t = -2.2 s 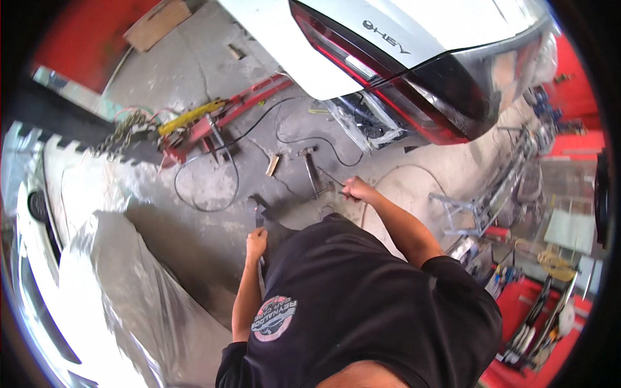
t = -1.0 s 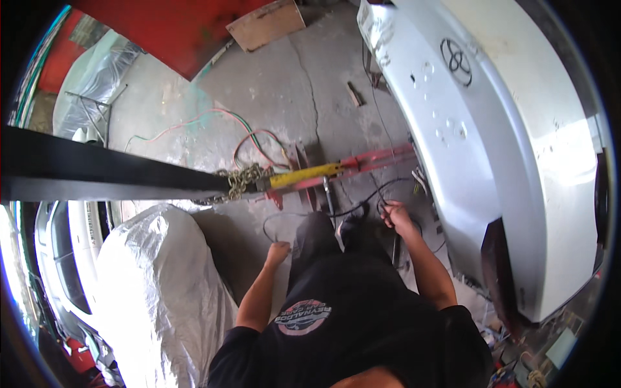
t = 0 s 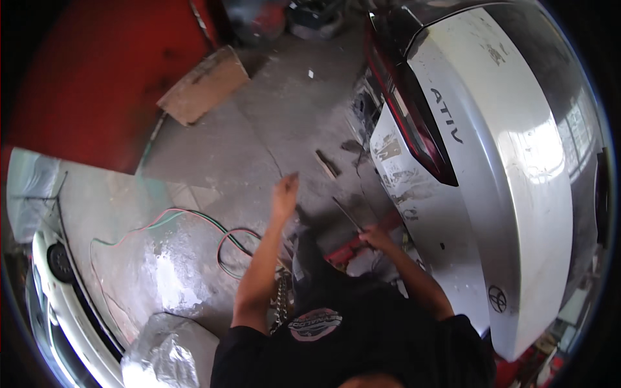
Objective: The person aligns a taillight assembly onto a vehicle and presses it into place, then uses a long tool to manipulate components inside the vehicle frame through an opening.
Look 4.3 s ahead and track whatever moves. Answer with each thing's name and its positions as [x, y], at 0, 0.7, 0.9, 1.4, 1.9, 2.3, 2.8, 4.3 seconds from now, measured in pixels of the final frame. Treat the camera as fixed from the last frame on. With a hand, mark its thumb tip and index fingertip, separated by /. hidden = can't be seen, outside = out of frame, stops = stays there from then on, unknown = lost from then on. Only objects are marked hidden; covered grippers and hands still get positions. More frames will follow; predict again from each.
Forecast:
long metal T-handle wrench: [352, 220] hidden hidden hidden [289, 223] [281, 230] [282, 261] [275, 225]
left hand: [296, 181]/[294, 174] [391, 121]/[383, 91] [384, 119]/[382, 94] [372, 115]/[383, 101] [356, 97]/[377, 96] [365, 90]/[382, 93] [375, 97]/[384, 98] [376, 18]/[383, 18]
right hand: [360, 236]/[360, 236] [362, 207]/[363, 207] [354, 216]/[353, 211] [337, 202]/[338, 202] [282, 231]/[283, 235] [275, 236]/[272, 236] [276, 264]/[274, 264] [269, 222]/[267, 223]

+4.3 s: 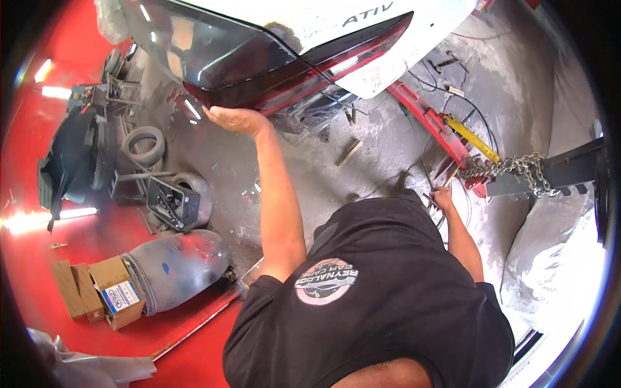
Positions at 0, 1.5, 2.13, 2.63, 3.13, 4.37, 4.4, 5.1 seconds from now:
long metal T-handle wrench: [431, 184] [427, 199] [428, 203] [434, 188] [452, 141] [507, 93] [506, 90] [515, 73]
left hand: [212, 109]/[204, 105] [203, 116]/[194, 106] [218, 100]/[210, 92] [202, 111]/[194, 109] [277, 143]/[278, 143] [481, 21]/[482, 25] [486, 17]/[487, 20] unknown
right hand: [430, 190]/[430, 193] [421, 201]/[420, 207] [431, 213]/[432, 210] [434, 201]/[437, 203] [454, 151]/[452, 155] [507, 94]/[504, 94] [506, 91]/[504, 91] [514, 73]/[513, 73]

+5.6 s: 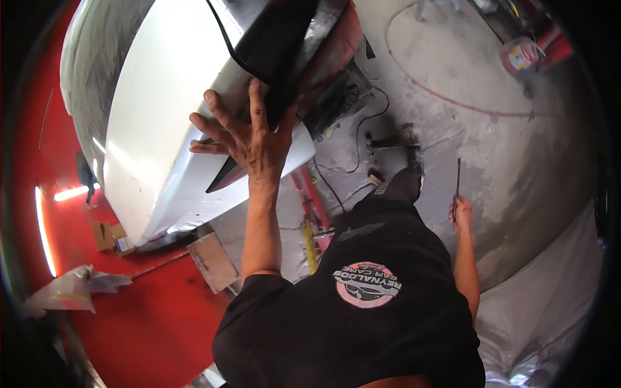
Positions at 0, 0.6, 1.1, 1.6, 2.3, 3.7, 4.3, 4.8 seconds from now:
long metal T-handle wrench: [457, 192] [489, 150] [480, 107] [480, 95] [474, 101] [470, 105] [473, 102] [477, 109]
left hand: [295, 107]/[257, 79] [280, 118]/[238, 104] [326, 107]/[279, 127] [324, 96]/[276, 120] [311, 115]/[263, 119] [315, 121]/[271, 118] [322, 120]/[281, 128] [343, 101]/[298, 119]
right hand: [456, 193]/[452, 191] [486, 151]/[484, 154] [481, 113]/[481, 116] [482, 99]/[481, 103] [477, 103]/[476, 107] [472, 107]/[471, 111] [477, 105]/[475, 109] [480, 109]/[479, 114]

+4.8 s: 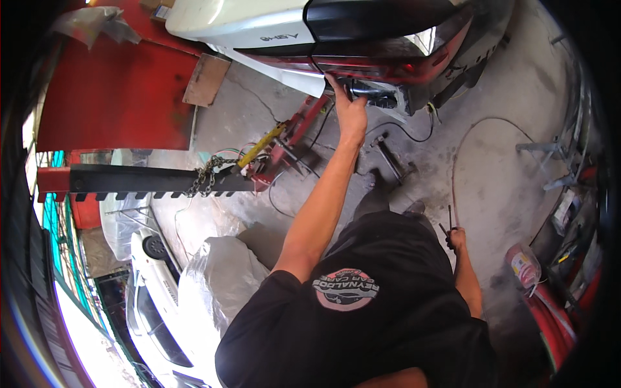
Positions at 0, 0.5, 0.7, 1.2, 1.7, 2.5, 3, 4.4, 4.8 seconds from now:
long metal T-handle wrench: [450, 226] [452, 223] [441, 207] [427, 207] [388, 195] [297, 117] [245, 90] hidden hidden
left hand: [364, 97]/[330, 73] [343, 112]/[333, 91] [345, 194]/[345, 186] [324, 234]/[326, 229] [309, 218]/[309, 218] [235, 160]/[239, 161] [213, 98]/[216, 96] [220, 79]/[223, 77] [228, 86]/[232, 84]
right hand: [451, 229]/[447, 229] [448, 227]/[450, 229] [441, 205]/[443, 208] [423, 205]/[427, 206] [384, 190]/[387, 184] [295, 108]/[296, 108] [247, 84]/[249, 86] [240, 75]/[244, 73] [226, 97]/[230, 97]

